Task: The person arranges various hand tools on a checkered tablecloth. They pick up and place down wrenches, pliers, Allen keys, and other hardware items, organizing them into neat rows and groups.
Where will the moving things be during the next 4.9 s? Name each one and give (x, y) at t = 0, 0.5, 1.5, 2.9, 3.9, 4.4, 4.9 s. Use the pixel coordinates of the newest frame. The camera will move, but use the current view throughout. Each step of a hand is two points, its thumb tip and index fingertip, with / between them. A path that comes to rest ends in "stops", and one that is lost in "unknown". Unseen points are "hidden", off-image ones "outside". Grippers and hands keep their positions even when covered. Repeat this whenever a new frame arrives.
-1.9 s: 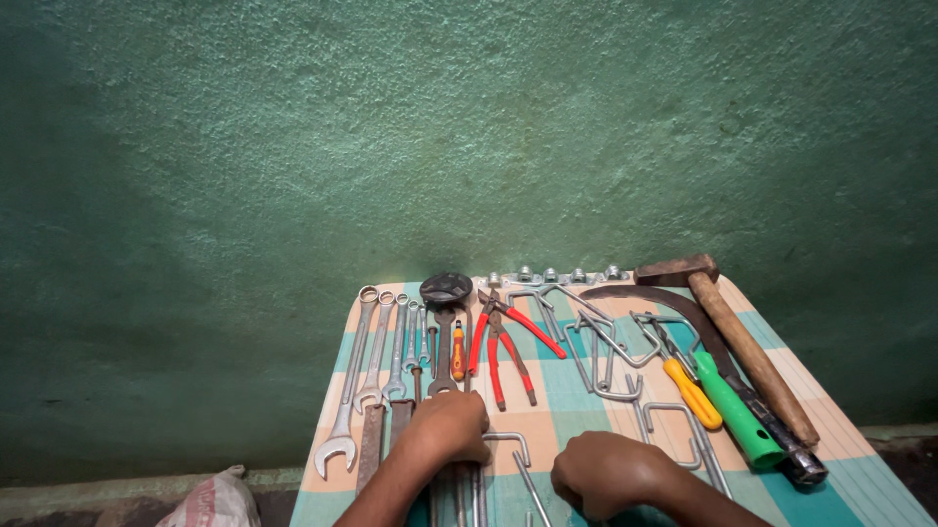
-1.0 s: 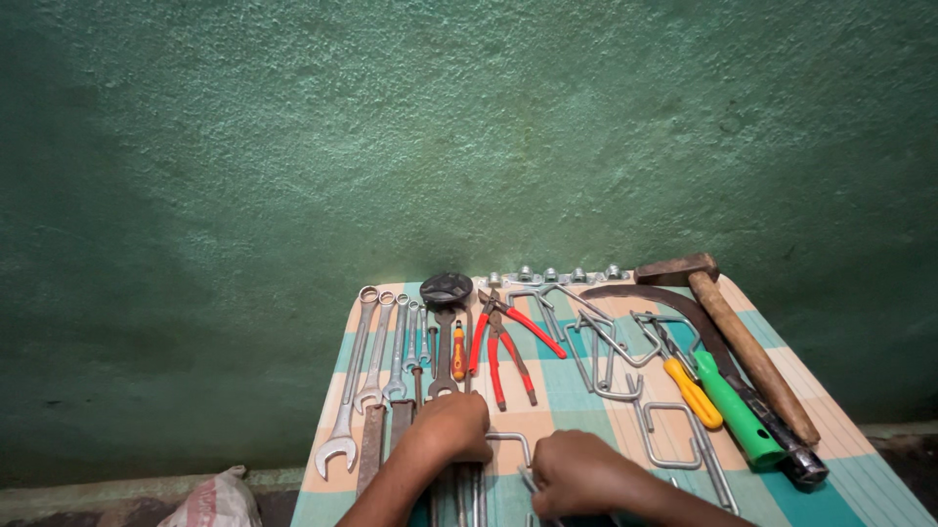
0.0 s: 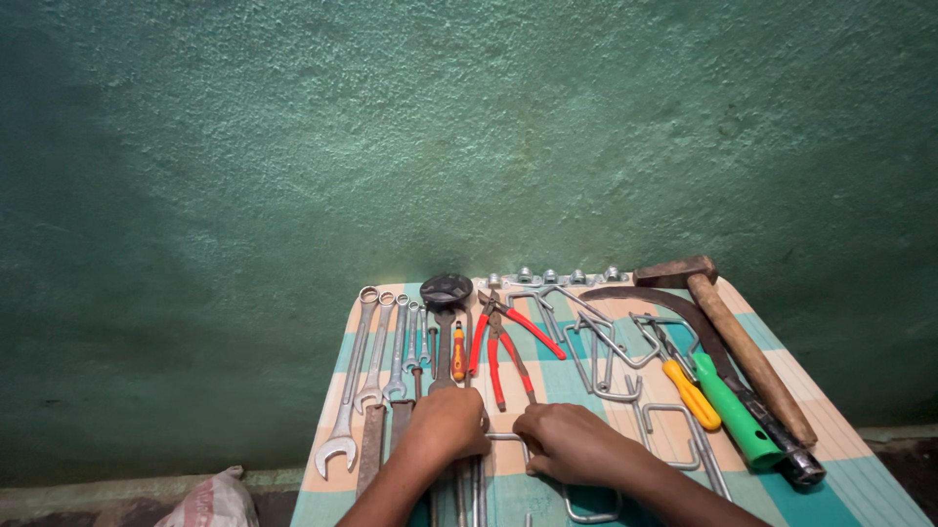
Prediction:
steel J-bolt: (595, 366) (595, 366) (595, 366) (595, 366) (591, 345) (598, 332) (565, 381)
left hand: (477, 444)/(470, 430) (478, 443)/(471, 429) (491, 433)/(471, 417) (494, 437)/(499, 433) (506, 409)/(524, 394) (502, 389)/(515, 381) (502, 395)/(513, 386)
right hand: (533, 470)/(538, 451) (536, 473)/(532, 442) (554, 437)/(560, 442) (565, 394)/(572, 394) (601, 392)/(600, 382) (623, 333)/(632, 327) (588, 344)/(574, 342)

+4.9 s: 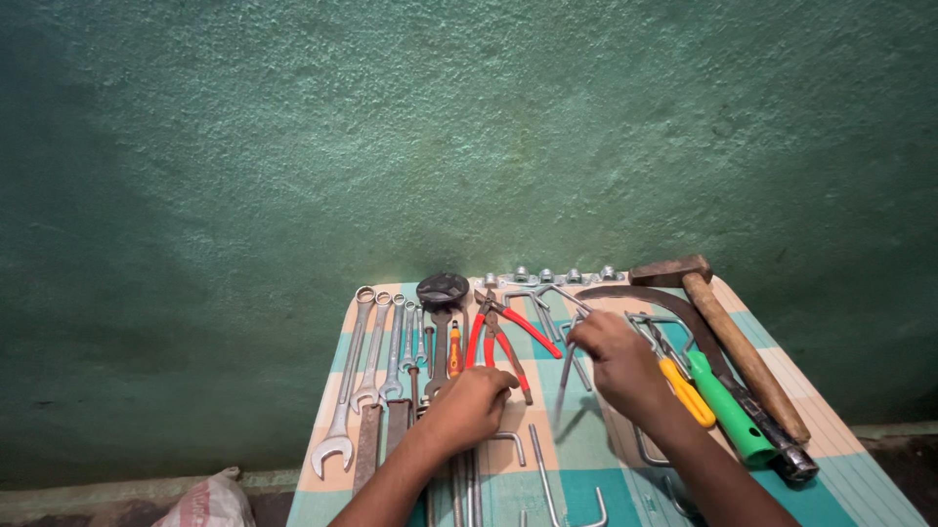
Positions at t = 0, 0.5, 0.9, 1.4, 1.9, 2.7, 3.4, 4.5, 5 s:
steel J-bolt: (564, 381) (551, 456) (550, 462) (551, 467) (556, 474) (553, 475) (561, 493) (561, 506) (561, 506)
steel J-bolt: (469, 498) (469, 498) (469, 498) (469, 498) (487, 513) outside outside outside (525, 526)
left hand: (500, 395)/(511, 386) (500, 398)/(510, 387) (521, 430)/(516, 414) (525, 477)/(521, 419) (489, 490)/(496, 450) (485, 495)/(502, 454) (486, 526)/(476, 508) (477, 474)/(480, 475) (485, 466)/(477, 472)
right hand: (586, 344)/(573, 341) (543, 411)/(538, 407) (543, 424)/(544, 419) (550, 440)/(547, 412) outside/(555, 427) outside/(554, 431) (538, 460)/(530, 433) (507, 437)/(509, 434) (509, 437)/(509, 434)

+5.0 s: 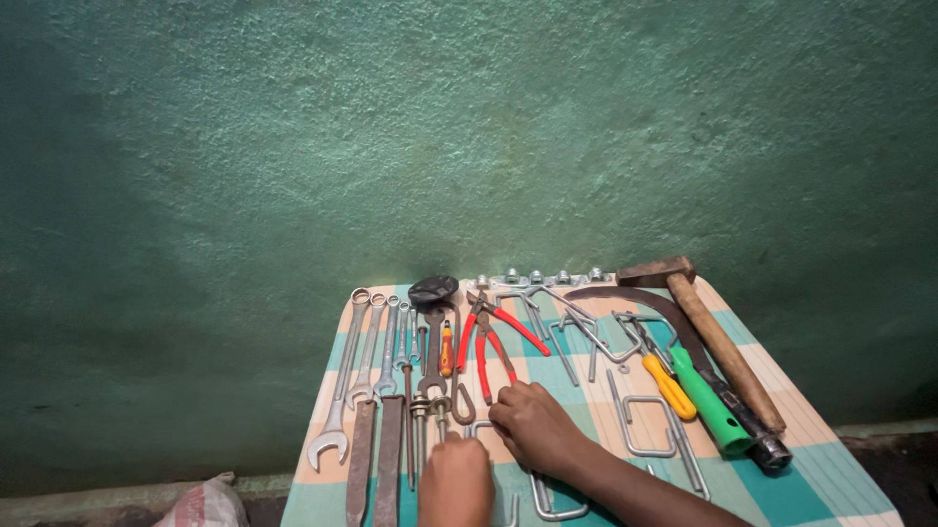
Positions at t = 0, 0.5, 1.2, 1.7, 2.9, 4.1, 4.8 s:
steel J-bolt: (542, 483) (542, 483) (542, 483) (542, 483) (529, 457) (530, 457) (540, 455)
steel J-bolt: (473, 429) (475, 432) (475, 432) (485, 426) (485, 426) (484, 422) (493, 413)
steel J-bolt: (514, 512) (467, 493) (467, 493) (467, 493) (469, 497) (467, 500) (479, 494)
left hand: (477, 458)/(470, 463) (458, 422)/(467, 407) (457, 417)/(465, 420) (477, 421)/(478, 408) (472, 431)/(463, 423) (478, 427)/(465, 419) (486, 417)/(474, 414)
right hand: (499, 428)/(499, 426) (496, 430)/(501, 424) (543, 377)/(544, 371) (559, 418)/(564, 404) (530, 432)/(520, 425) (530, 428)/(524, 421) (536, 417)/(530, 414)

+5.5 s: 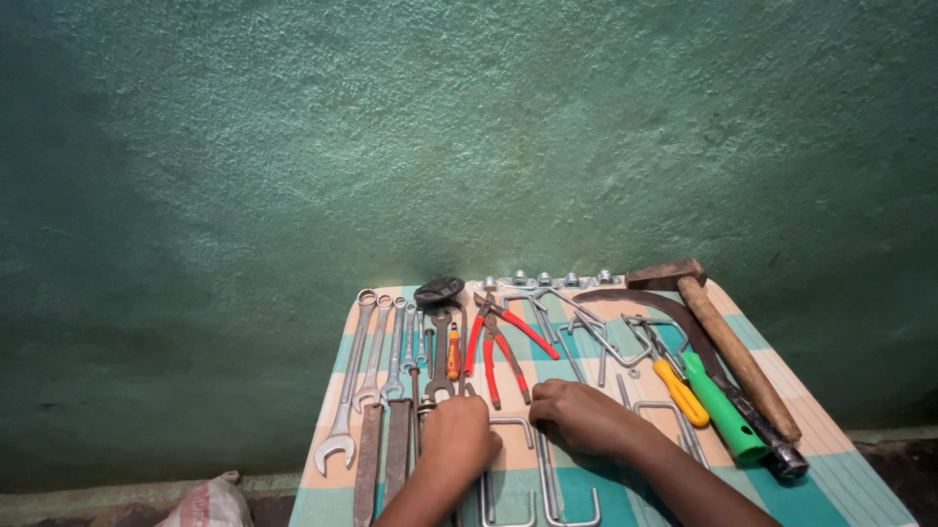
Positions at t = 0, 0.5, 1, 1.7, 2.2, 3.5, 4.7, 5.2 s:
steel J-bolt: (484, 499) (478, 493) (478, 493) (478, 493) (478, 493) (478, 493) (468, 503) (463, 500)
left hand: (486, 435)/(475, 427) (468, 413)/(460, 402) (465, 401)/(462, 404) (466, 403)/(467, 403) (422, 307)/(416, 302) (467, 325)/(464, 324) (472, 442)/(462, 432) (465, 436)/(459, 428)
right hand: (547, 432)/(543, 430) (541, 430)/(531, 426) (539, 429)/(531, 424) (537, 428)/(531, 423) (536, 425)/(530, 422) (536, 427)/(530, 423) (537, 432)/(527, 428) (524, 422)/(526, 420)

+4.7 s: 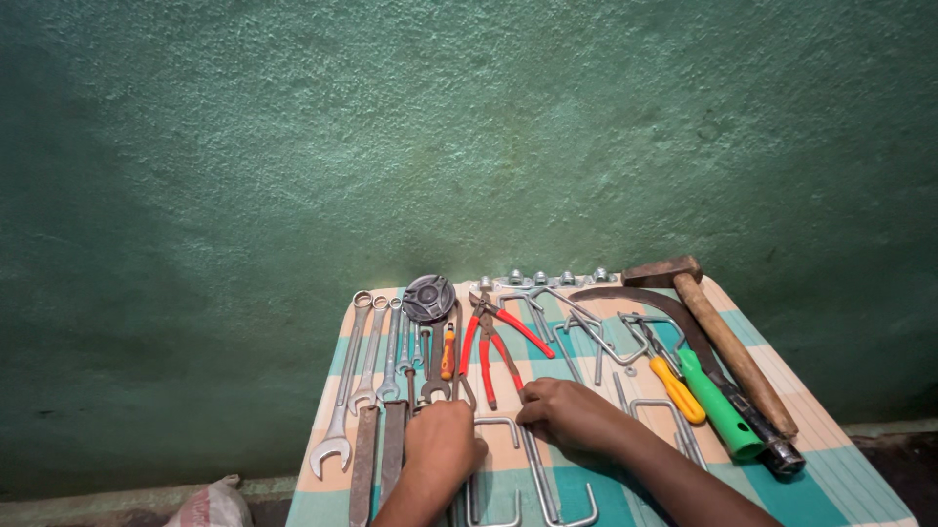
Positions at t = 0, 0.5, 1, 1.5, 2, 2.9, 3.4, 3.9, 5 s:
steel J-bolt: (539, 489) (530, 486) (529, 488) (527, 490) outside stops
steel J-bolt: (563, 351) (563, 351) (563, 351) (563, 351) (563, 351) (563, 351) (568, 355) (565, 372) (616, 451)
steel J-bolt: (469, 504) (464, 500) (463, 502) (462, 503) (463, 512) outside stops
left hand: (472, 442)/(461, 432) (464, 436)/(458, 428) (472, 427)/(487, 418) (468, 428)/(485, 414) (518, 441)/(509, 429) outside/(561, 432) outside/(553, 424) outside/(552, 425) outside/(551, 418)
right hand: (537, 431)/(526, 427) (524, 421)/(525, 419) (526, 420)/(528, 418) (526, 424)/(526, 419) (543, 424)/(547, 412) (610, 347)/(615, 346) (574, 385)/(589, 379) (567, 401)/(587, 393) (591, 404)/(579, 394)

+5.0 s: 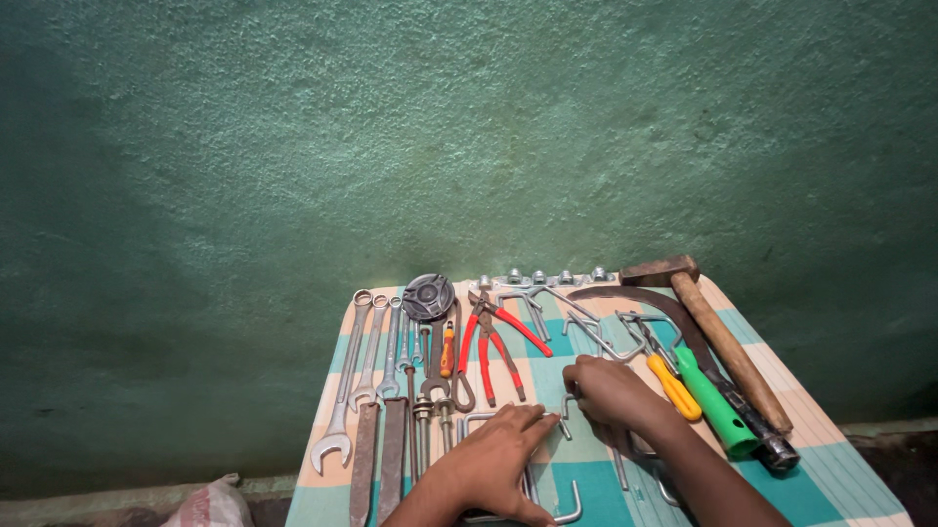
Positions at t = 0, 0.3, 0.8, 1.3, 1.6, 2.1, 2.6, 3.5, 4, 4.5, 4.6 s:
steel J-bolt: (613, 446) (632, 458) (599, 458) (612, 446) (613, 441) (604, 391) (614, 461) (587, 477) stops
left hand: (544, 525)/(549, 414) (543, 525)/(550, 414) (538, 485)/(536, 393) (505, 408)/(500, 375) (523, 440)/(517, 395) (523, 437)/(519, 396) (523, 441)/(519, 397) (522, 446)/(518, 404) stops
right hand: (588, 401)/(576, 391) (596, 421)/(592, 416) (568, 425)/(572, 414) (585, 405)/(585, 399) (582, 401)/(578, 395) (615, 356)/(616, 347) (593, 433)/(599, 423) (587, 426)/(567, 385) (619, 386)/(629, 379) (639, 388)/(638, 383) (638, 388)/(639, 385)

